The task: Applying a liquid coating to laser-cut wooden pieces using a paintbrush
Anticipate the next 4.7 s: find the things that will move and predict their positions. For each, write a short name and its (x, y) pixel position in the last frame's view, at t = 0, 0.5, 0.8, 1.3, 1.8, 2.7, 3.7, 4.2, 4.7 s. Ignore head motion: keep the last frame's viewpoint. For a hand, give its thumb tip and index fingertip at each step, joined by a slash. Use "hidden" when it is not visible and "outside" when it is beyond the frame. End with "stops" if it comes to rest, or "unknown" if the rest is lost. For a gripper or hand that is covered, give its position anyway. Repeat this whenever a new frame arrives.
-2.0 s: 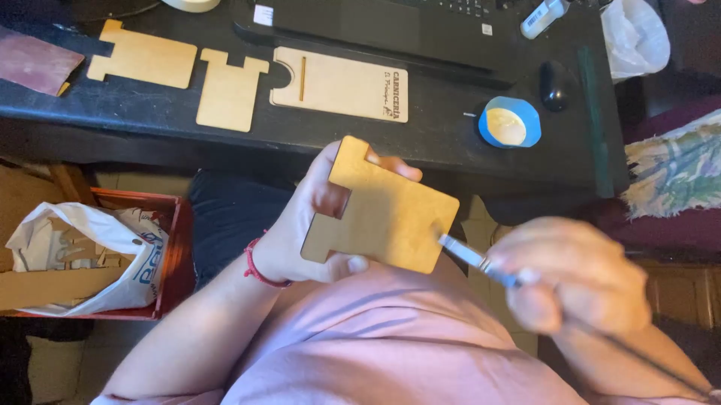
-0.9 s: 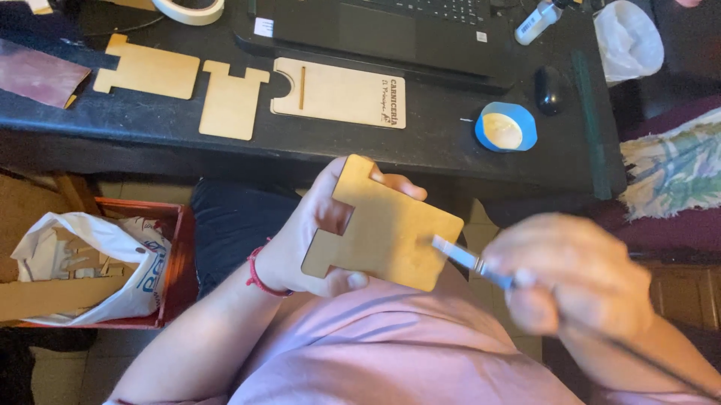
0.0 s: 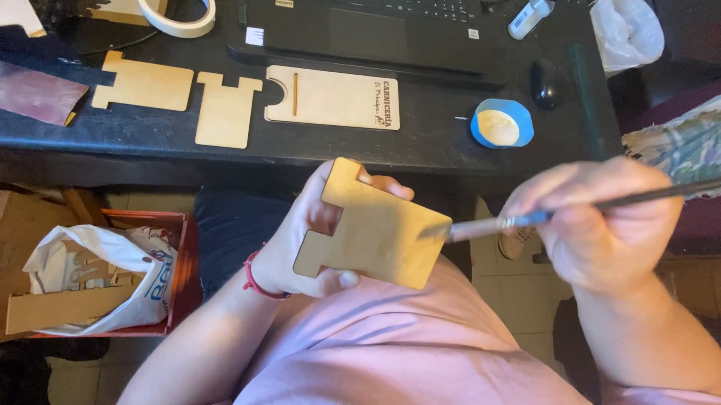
paintbrush with black handle: (575, 209) (552, 236) (576, 220) (515, 316) (503, 322) (525, 250) (510, 280) (509, 255) (629, 208)
left hand: (348, 280)/(365, 182) (344, 282)/(359, 182) (343, 278)/(361, 182) (342, 273)/(356, 178) (348, 278)/(362, 178) (346, 270)/(359, 171) (356, 291)/(372, 185) (367, 285)/(392, 190) (365, 269)/(370, 173)
right hand: (567, 212)/(552, 208) (526, 237)/(517, 225) (569, 217)/(570, 214) (491, 327)/(504, 309) (482, 336)/(491, 311) (512, 250)/(522, 248) (483, 288)/(501, 281) (479, 256)/(490, 233) (672, 230)/(650, 208)

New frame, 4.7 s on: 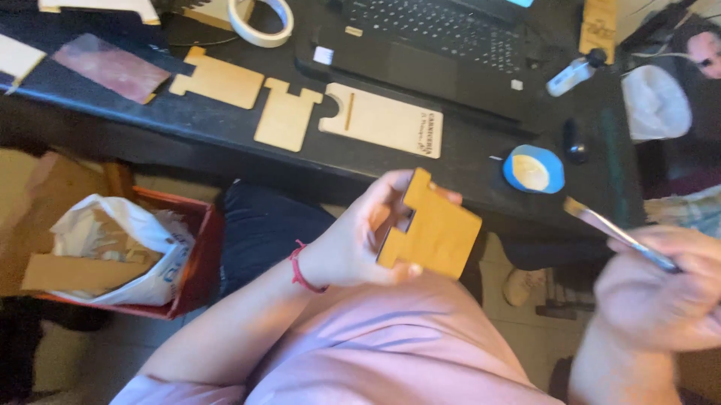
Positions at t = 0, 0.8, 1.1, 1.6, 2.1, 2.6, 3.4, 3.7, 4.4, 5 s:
paintbrush with black handle: (659, 259) (517, 275) (511, 277) (507, 279) (504, 279) (504, 277) (501, 278) (504, 278) (527, 295) (595, 311)
small notched wooden piece: (431, 228) (203, 136) (190, 123) (185, 127) (177, 120) (177, 119) (155, 112) (175, 112) (190, 121) (190, 121)
left hand: (415, 270)/(427, 186) (188, 154)/(173, 130) (171, 138)/(156, 124) (173, 148)/(147, 137) (168, 141)/(135, 135) (166, 139)/(136, 133) (143, 130)/(111, 122) (172, 138)/(140, 129) (252, 208)/(259, 207) (399, 154)/(383, 158)
right hand: (700, 283)/(679, 262) (542, 285)/(517, 273) (539, 287)/(517, 276) (532, 285)/(510, 276) (522, 285)/(509, 277) (528, 280)/(509, 274) (526, 280)/(506, 273) (522, 285)/(506, 275) (525, 290)/(516, 290) (579, 298)/(570, 285)

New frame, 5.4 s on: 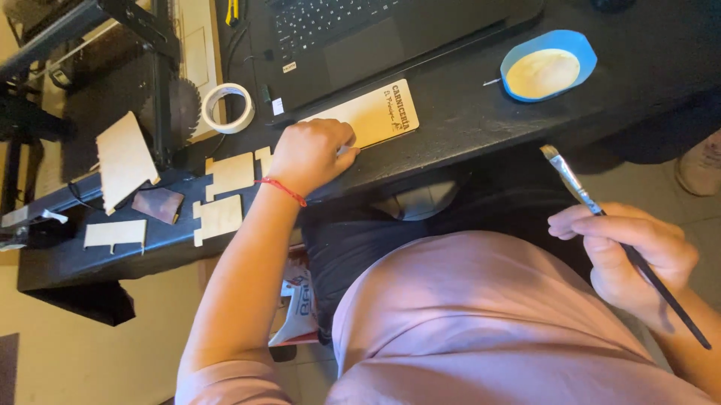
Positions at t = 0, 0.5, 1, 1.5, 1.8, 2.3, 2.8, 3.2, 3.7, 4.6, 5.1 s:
paintbrush with black handle: (622, 242) (609, 245) (592, 220) (485, 243) (430, 233) (505, 146) (651, 52) (588, 77) outside (678, 1) (570, 35)
long engraved wooden piece with slot: (358, 120) (338, 110) (376, 103) (415, 132) (354, 154) (398, 171) (415, 181) (426, 151) (377, 137) (377, 151) (387, 128)
left hand: (349, 148)/(342, 149) (329, 113)/(329, 105) (332, 121)/(355, 125) (369, 160)/(352, 114) (411, 210)/(359, 114) (410, 199)/(394, 111) (376, 135)/(456, 125) (375, 136)/(466, 125) (388, 109)/(457, 79) (421, 148)/(425, 81) (410, 144)/(389, 71)
right hand: (591, 233)/(574, 231) (582, 240)/(561, 236) (541, 219)/(532, 205) (436, 210)/(425, 164) (403, 242)/(386, 204) (504, 210)/(482, 161) (613, 55)/(608, 59) (520, 89)/(555, 80) outside (607, 37)/(610, 37) (545, 51)/(547, 40)

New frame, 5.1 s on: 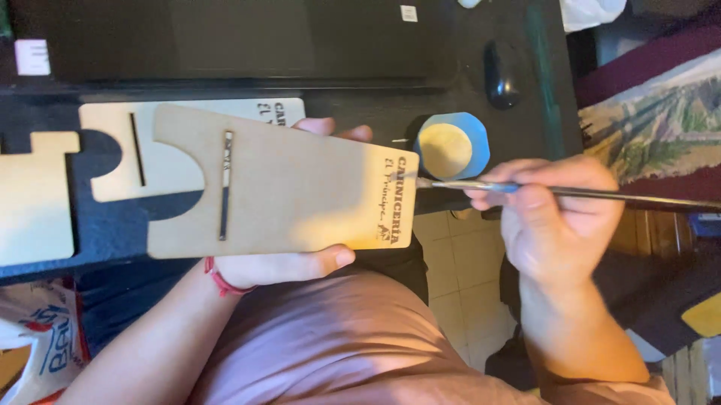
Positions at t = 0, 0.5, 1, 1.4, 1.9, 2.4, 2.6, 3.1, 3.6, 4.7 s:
paintbrush with black handle: (552, 191) (530, 222) (504, 202) (525, 217) (519, 242) (550, 170) (527, 197) (515, 187) (526, 180) (507, 258)
long engraved wooden piece with slot: (287, 188) (267, 193) (260, 198) (253, 200) (252, 197) (250, 197) (246, 198) (249, 197) stops
left hand: (342, 254)/(326, 128) (321, 258)/(307, 134) (313, 269)/(309, 149) (305, 270)/(303, 146) (303, 270)/(301, 146) (297, 270)/(295, 145) (294, 274)/(295, 146) (299, 275)/(306, 147) (304, 274)/(313, 145) (307, 273)/(307, 150)
right hand: (521, 193)/(522, 179) (489, 220)/(490, 206) (472, 200)/(471, 191) (486, 218)/(483, 207) (483, 239)/(481, 227) (526, 162)/(515, 156) (503, 198)/(493, 186) (479, 192)/(484, 175) (490, 180)/(500, 163) (461, 247)/(467, 241)

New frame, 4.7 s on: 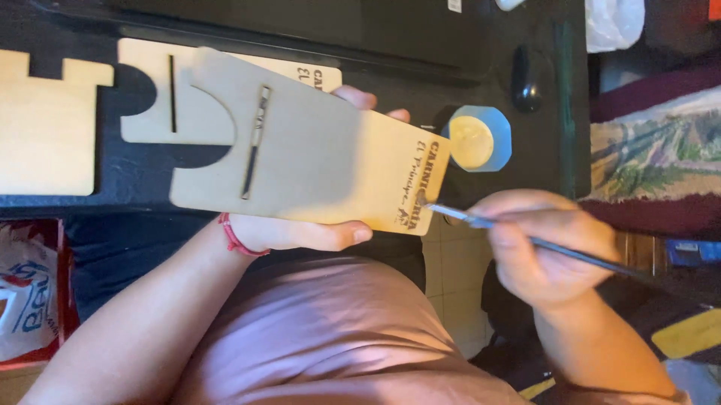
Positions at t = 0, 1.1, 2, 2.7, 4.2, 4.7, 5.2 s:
paintbrush with black handle: (541, 243) outside outside (695, 163) outside outside outside
long engraved wooden piece with slot: (313, 153) hidden hidden hidden outside outside outside
right hand: (497, 229)/(499, 226) outside outside (649, 154)/(643, 146) (618, 402)/outside outside outside

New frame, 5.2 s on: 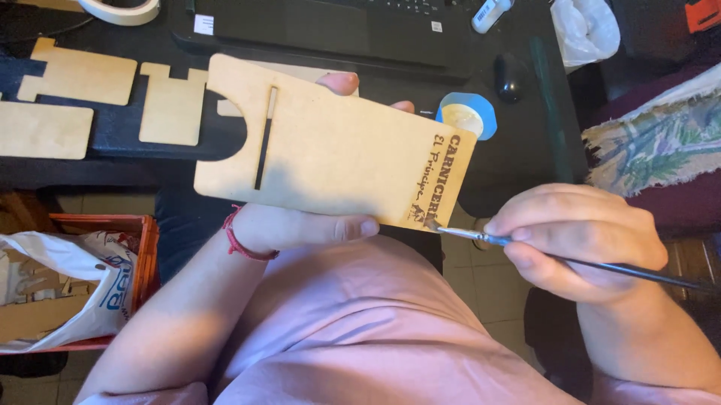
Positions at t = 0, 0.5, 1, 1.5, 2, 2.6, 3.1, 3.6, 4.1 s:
paintbrush with black handle: (552, 256) (572, 254) (562, 272) (580, 225) (592, 203) (548, 281) (578, 211) (571, 233) (576, 227)
long engraved wooden piece with slot: (335, 149) (332, 148) (332, 153) (330, 156) (330, 157) (324, 153) (324, 157) (322, 162) (327, 171)
left hand: (370, 227)/(349, 100) (364, 223)/(345, 96) (360, 232)/(348, 86) (353, 241)/(353, 103) (354, 238)/(354, 96) (350, 240)/(348, 98) (349, 245)/(351, 101) (339, 256)/(355, 109) (345, 267)/(370, 117)
right hand: (510, 248)/(524, 243) (549, 254)/(561, 243) (515, 274)/(534, 264) (554, 219)/(576, 234) (564, 192)/(584, 186) (505, 289)/(522, 277) (568, 206)/(591, 202) (529, 235)/(550, 230) (542, 220)/(566, 210)

